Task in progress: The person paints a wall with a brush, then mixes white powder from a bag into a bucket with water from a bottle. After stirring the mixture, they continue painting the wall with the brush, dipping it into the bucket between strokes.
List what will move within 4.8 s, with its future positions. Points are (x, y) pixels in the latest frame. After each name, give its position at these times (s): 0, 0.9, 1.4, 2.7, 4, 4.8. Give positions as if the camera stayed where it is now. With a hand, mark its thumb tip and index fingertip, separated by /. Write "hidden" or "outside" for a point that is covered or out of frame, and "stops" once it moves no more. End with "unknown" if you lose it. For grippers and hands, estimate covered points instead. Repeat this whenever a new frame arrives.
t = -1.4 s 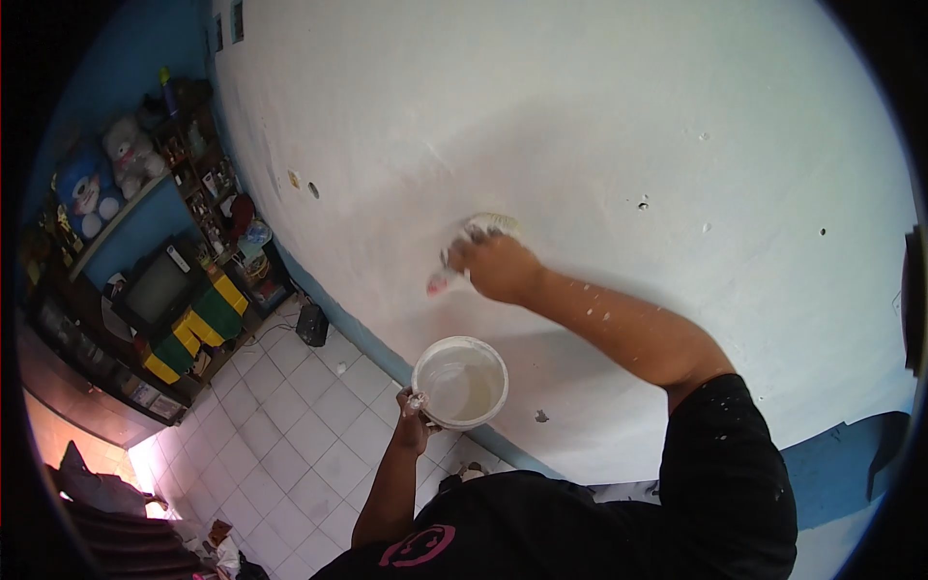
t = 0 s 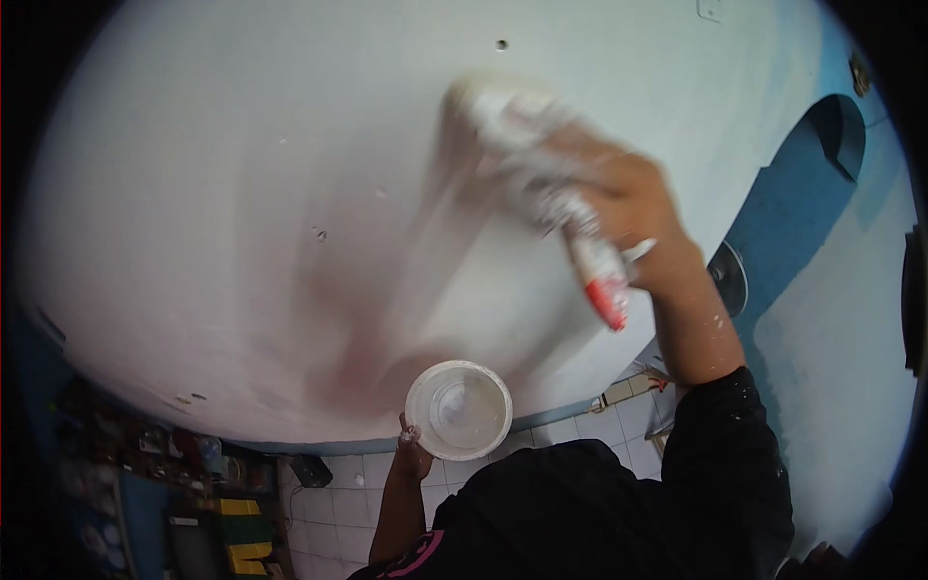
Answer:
paintbrush with red-tipped handle: (544, 181) (619, 328) (716, 249) (670, 292) (672, 330) (676, 341)
small white plastic bucket: (458, 410) (516, 407) (512, 404) (518, 405) (532, 401) (553, 392)
left hand: (413, 426)/(423, 402) (472, 416)/(474, 398) (475, 415)/(485, 401) (479, 406)/(486, 395) (490, 399)/(498, 388) (517, 393)/(510, 373)
right hand: (542, 236)/(524, 216) (623, 362)/(617, 354) (713, 272)/(723, 276) (665, 311)/(671, 306) (680, 328)/(681, 321) (690, 340)/(684, 334)

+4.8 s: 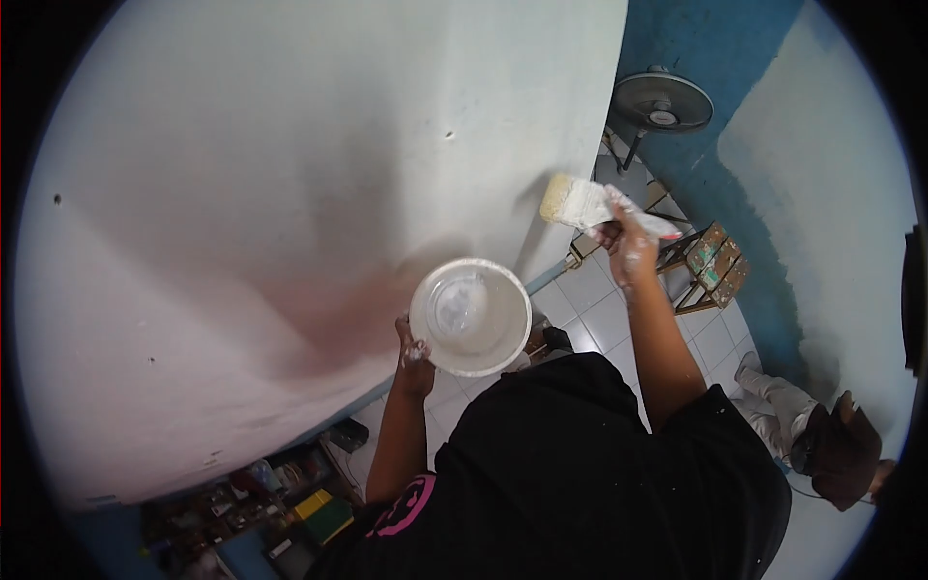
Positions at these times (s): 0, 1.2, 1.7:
paintbrush with red-tipped handle: (600, 209) (456, 381) (441, 340)
small white plastic bucket: (470, 316) (445, 361) (456, 350)
left hand: (425, 339)/(419, 311) (407, 372)/(398, 317) (414, 360)/(397, 319)
right hand: (618, 205)/(610, 195) (456, 376)/(454, 373) (458, 349)/(453, 338)

